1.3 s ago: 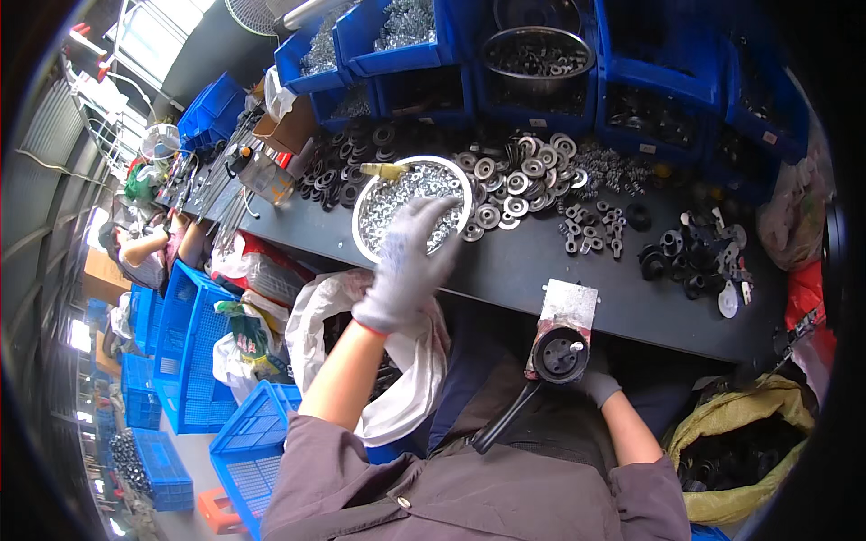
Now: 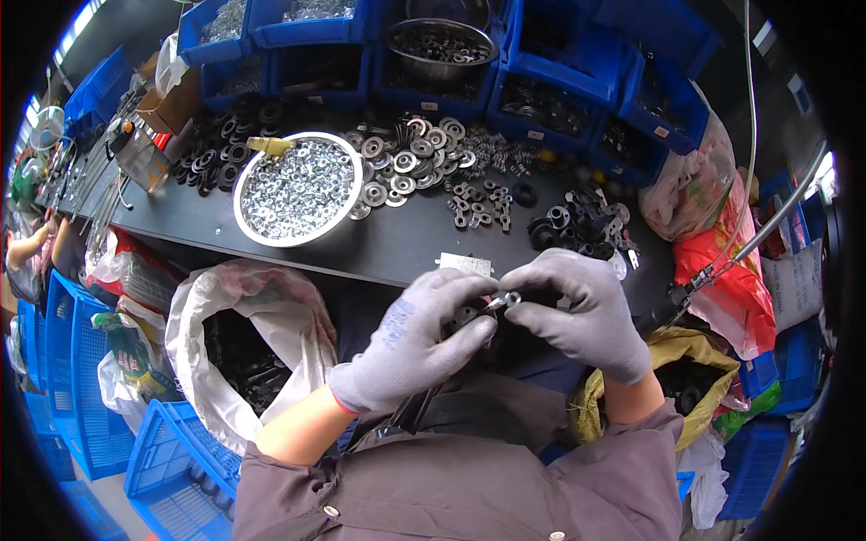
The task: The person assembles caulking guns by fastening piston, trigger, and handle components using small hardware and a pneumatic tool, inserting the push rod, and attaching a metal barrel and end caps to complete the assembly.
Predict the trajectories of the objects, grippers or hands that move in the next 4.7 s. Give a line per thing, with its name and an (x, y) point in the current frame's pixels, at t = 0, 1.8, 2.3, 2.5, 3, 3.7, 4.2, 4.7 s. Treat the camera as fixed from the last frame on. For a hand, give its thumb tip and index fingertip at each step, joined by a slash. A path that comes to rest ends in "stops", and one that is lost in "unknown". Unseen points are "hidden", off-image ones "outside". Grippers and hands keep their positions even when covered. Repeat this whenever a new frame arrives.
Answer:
black caulking gun handle frame: (467, 325) (411, 413) (413, 410) (408, 410) (454, 336) stops
small silver nut: (511, 299) (496, 314) (498, 314) (497, 308) (508, 314) stops
left hand: (483, 322)/(490, 286) (490, 333)/(498, 322) (490, 334)/(498, 322) (487, 334)/(496, 323) (436, 243)/(430, 221) (399, 210)/(392, 194) (390, 212)/(395, 200) (385, 200)/(394, 190)
right hand: (517, 310)/(514, 282) (567, 306)/(521, 290) (623, 282)/(533, 286) (537, 316)/(501, 292) (623, 249)/(594, 303) (664, 194)/(670, 198) (665, 184)/(675, 165) (652, 199)/(657, 196)

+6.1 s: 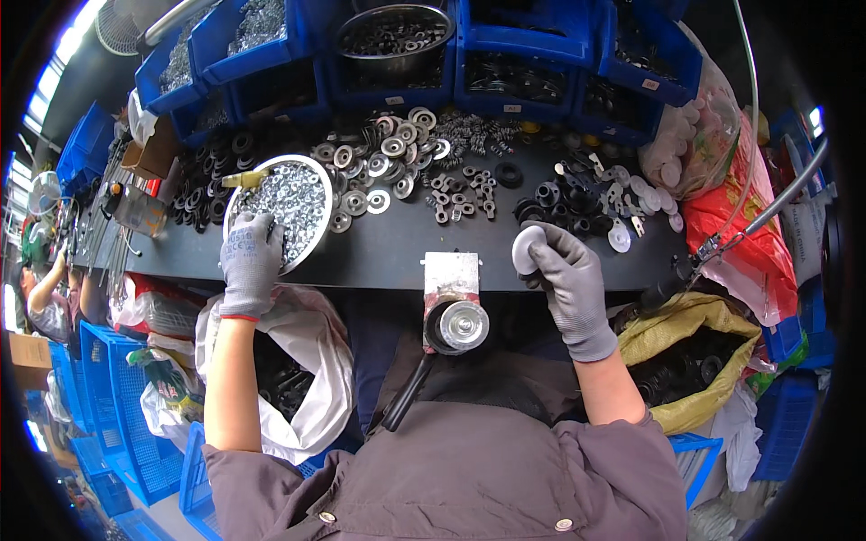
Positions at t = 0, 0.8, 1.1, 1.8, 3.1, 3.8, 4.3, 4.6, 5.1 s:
black caulking gun handle frame: (438, 338) (438, 338) (438, 338) (438, 338) (438, 338) (438, 338) (431, 358) (439, 339) (423, 380)
white plastic piston disc: (529, 250) (475, 328) (467, 327) (469, 326) (473, 326) (469, 327) (476, 337) (477, 344) (446, 328)
small silver nut: hidden (409, 262) (459, 315) hidden hidden (469, 327) (477, 337) (478, 345) (445, 329)
left hand: (278, 227)/(268, 220) (386, 269)/(402, 252) (433, 320)/(452, 303) (428, 352)/(455, 336) (424, 353)/(450, 331) (431, 376)/(428, 301) (467, 354)/(472, 311) (431, 328)/(437, 304) (467, 279)/(479, 274)
right hand: (534, 243)/(525, 229) (481, 304)/(457, 294) (471, 313)/(467, 272) (481, 360)/(463, 290) (480, 358)/(451, 291) (501, 347)/(491, 293) (514, 324)/(495, 296) (556, 304)/(541, 287) (420, 347)/(429, 302)

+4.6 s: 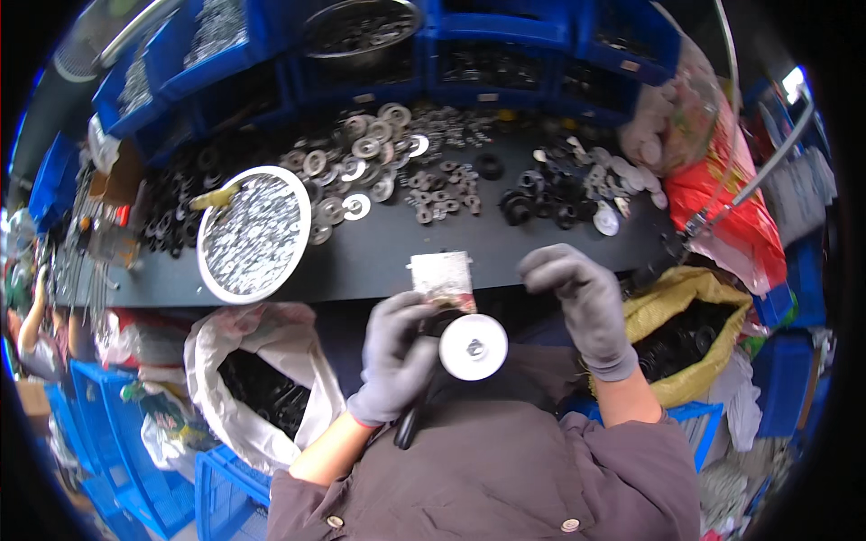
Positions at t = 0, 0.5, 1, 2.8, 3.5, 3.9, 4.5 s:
black caulking gun handle frame: (433, 345) (430, 393) (396, 309) (465, 339) (460, 327) (462, 379) (446, 433)
steel push rod: hidden hidden (327, 225) (530, 228) (475, 389) (448, 446) (421, 479)
white plastic piston disc: (474, 348) (440, 334) (248, 142) (596, 159) hidden hidden hidden
small silver nut: (475, 349) (439, 336) hidden hidden hidden hidden hidden
shiny metal barrel: hidden hidden hidden (797, 408) (573, 173) (706, 223) (635, 228)
left hand: (424, 334)/(427, 309) (452, 275)/(463, 268) (448, 312)/(456, 310) (487, 344)/(475, 279) (494, 328)/(463, 268) (505, 380)/(492, 287) (440, 401)/(411, 312)
right hand: (555, 303)/(536, 286) (414, 354)/(419, 308) (488, 338)/(525, 288) (737, 433)/(772, 365) (479, 295)/(485, 222) (563, 382)/(565, 252) (538, 431)/(545, 370)

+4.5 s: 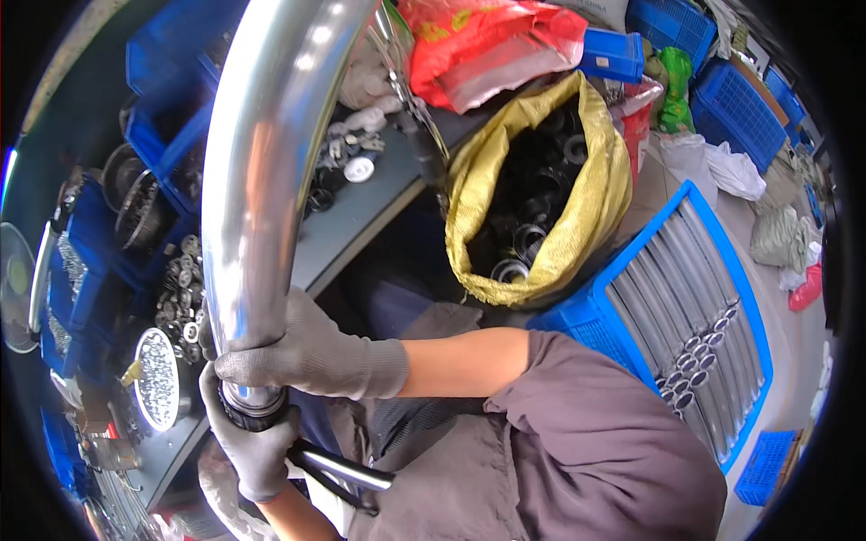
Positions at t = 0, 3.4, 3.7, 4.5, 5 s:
black caulking gun handle frame: (268, 426) (201, 404) (221, 434) (245, 380) outside
steel push rod: (338, 490) (188, 516) (249, 401) (265, 503) (369, 510)
shiny metal barrel: (264, 176) (140, 439) hidden (160, 540) hidden
left hand: (287, 410)/(219, 356) (207, 441)/(153, 442) (172, 499)/(156, 458) (172, 462)/(170, 452) outside

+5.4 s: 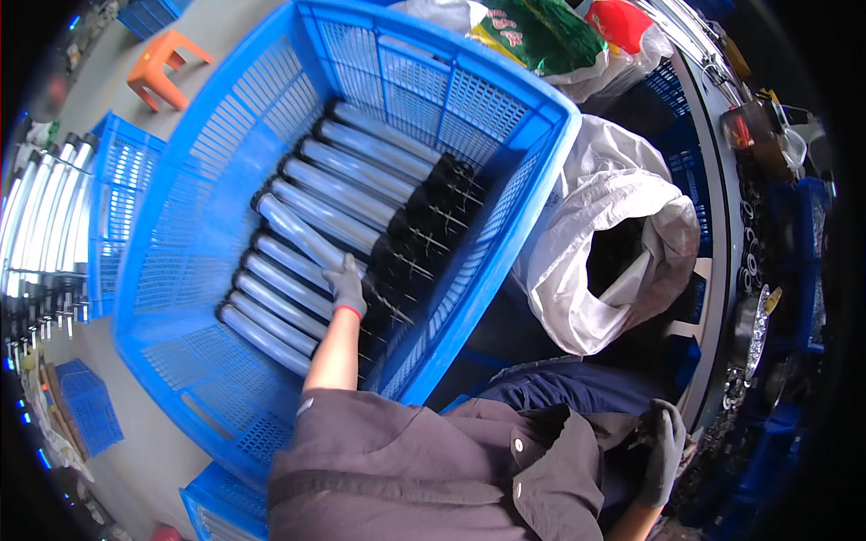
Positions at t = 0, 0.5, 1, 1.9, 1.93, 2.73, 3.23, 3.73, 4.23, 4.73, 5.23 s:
steel push rod: (463, 329) (400, 306) hidden hidden hidden hidden hidden hidden hidden hidden hidden
black barrel end cap: (260, 200) (249, 216) (251, 213) hidden hidden hidden hidden hidden hidden hidden hidden
black caulking gun handle frame: hidden hidden hidden hidden hidden (716, 421) (752, 402) (755, 406) (750, 424) (740, 436) (737, 446)
left hand: (349, 252)/(325, 270) (339, 252)/(327, 271) (339, 239)/(304, 249) (566, 198)/(565, 180) (583, 204)/(578, 188) (716, 469)/(697, 461) (761, 413)/(745, 389) (766, 384)/(756, 405) (753, 421)/(745, 424) (738, 441)/(736, 434) (730, 453)/(735, 444)
right hand: (662, 410)/(653, 402) (626, 422)/(627, 403) (604, 421)/(614, 403) (618, 453)/(620, 437) (620, 449)/(623, 433) (683, 468)/(686, 448) (710, 431)/(713, 430) (689, 426)/(691, 428) (681, 430)/(686, 432) (737, 459)/(735, 458) (731, 467)/(730, 461)

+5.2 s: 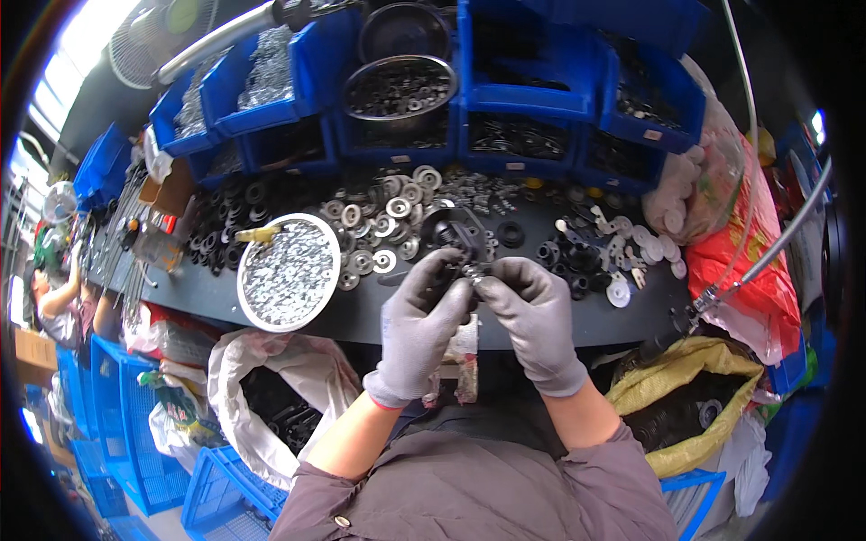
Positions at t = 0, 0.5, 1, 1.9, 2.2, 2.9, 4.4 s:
black caulking gun handle frame: (456, 250) (459, 255) (468, 241) (471, 240) (476, 233) (435, 230) (432, 254)
small metal spring: (474, 273) (466, 288) (467, 268) (486, 261) hidden hidden hidden
flat metal release plate: hidden hidden hidden (495, 292) (492, 272) (419, 209) (405, 272)
left hand: (459, 281)/(457, 250) (456, 288)/(459, 259) (457, 263)/(463, 247) (482, 270)/(482, 254) (483, 259)/(491, 248) (411, 254)/(440, 206) (409, 315)/(433, 264)
right hand: (481, 279)/(475, 275) (501, 288)/(496, 279) (596, 230)/(600, 217) (504, 335)/(506, 320) (499, 316)/(493, 301) (492, 258)/(456, 236) (441, 250)/(437, 248)

